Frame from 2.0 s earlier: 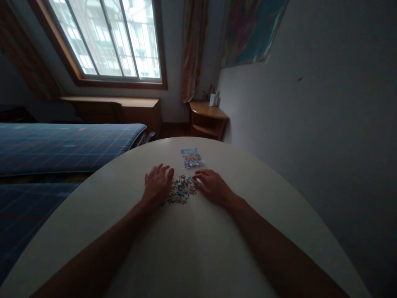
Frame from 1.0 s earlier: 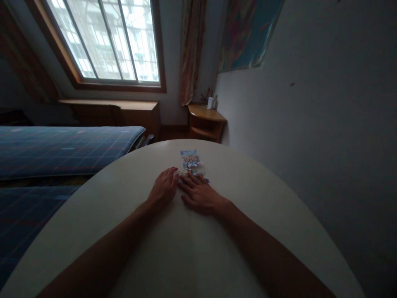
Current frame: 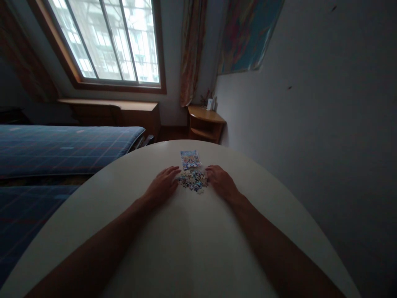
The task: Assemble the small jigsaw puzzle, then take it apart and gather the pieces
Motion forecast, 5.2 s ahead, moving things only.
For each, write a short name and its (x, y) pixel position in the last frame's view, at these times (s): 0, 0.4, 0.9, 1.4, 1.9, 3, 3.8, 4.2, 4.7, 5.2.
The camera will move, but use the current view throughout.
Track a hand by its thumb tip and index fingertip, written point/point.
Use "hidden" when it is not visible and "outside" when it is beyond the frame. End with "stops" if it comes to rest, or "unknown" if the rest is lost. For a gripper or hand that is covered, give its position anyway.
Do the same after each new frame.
left hand: (176, 181)/(181, 171) (173, 179)/(176, 171) (192, 183)/(194, 177) (193, 184)/(195, 181) (194, 186)/(196, 184) (191, 181)/(195, 178) (189, 185)/(191, 185) (192, 187)/(194, 183) (191, 181)/(193, 182) (190, 180)/(193, 180)
right hand: (207, 173)/(204, 171) (213, 176)/(210, 170) (204, 182)/(201, 177) (202, 180)/(201, 177) (204, 179)/(201, 178) (208, 175)/(206, 177) (202, 191)/(200, 188) (202, 194)/(203, 193) (201, 189)/(199, 185) (210, 176)/(205, 172)

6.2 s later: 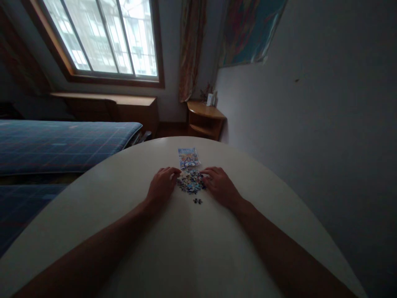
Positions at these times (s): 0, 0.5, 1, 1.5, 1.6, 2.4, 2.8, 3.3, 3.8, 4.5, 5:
left hand: (177, 175)/(181, 174) (177, 173)/(178, 169) (174, 173)/(180, 171) (179, 178)/(185, 177) (180, 179)/(186, 177) (182, 179)/(189, 179) (182, 182)/(187, 181) (184, 182)/(190, 180) (184, 180)/(188, 179) (187, 186)/(193, 185) (189, 190)/(196, 178)
right hand: (203, 179)/(199, 174) (200, 183)/(195, 179) (200, 184)/(195, 179) (193, 201)/(185, 185) (193, 200)/(186, 186) (194, 200)/(188, 188) (194, 196)/(189, 189) (195, 195)/(189, 191) (197, 191)/(191, 187) (198, 188)/(193, 185) (209, 176)/(205, 175)

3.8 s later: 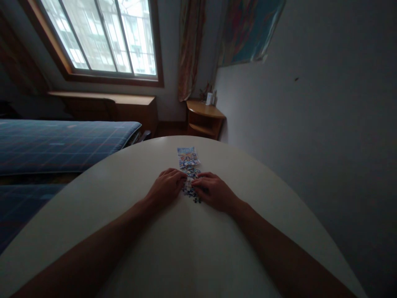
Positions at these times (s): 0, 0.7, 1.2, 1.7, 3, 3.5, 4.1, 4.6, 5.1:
pile of small jigsaw pieces: (189, 184) (193, 185) stops
left hand: (183, 179)/(188, 178) (186, 185)/(193, 184) (188, 189)/(195, 177) (188, 188)/(194, 180) (183, 180)/(186, 180) (188, 186)/(193, 179) stops
right hand: (196, 190)/(190, 186) (197, 187)/(193, 184) (209, 175)/(205, 174) (200, 182)/(195, 172) (200, 183)/(197, 175) (200, 183)/(199, 178) (200, 184)/(197, 177) (200, 182)/(199, 173) (201, 184)/(200, 180)

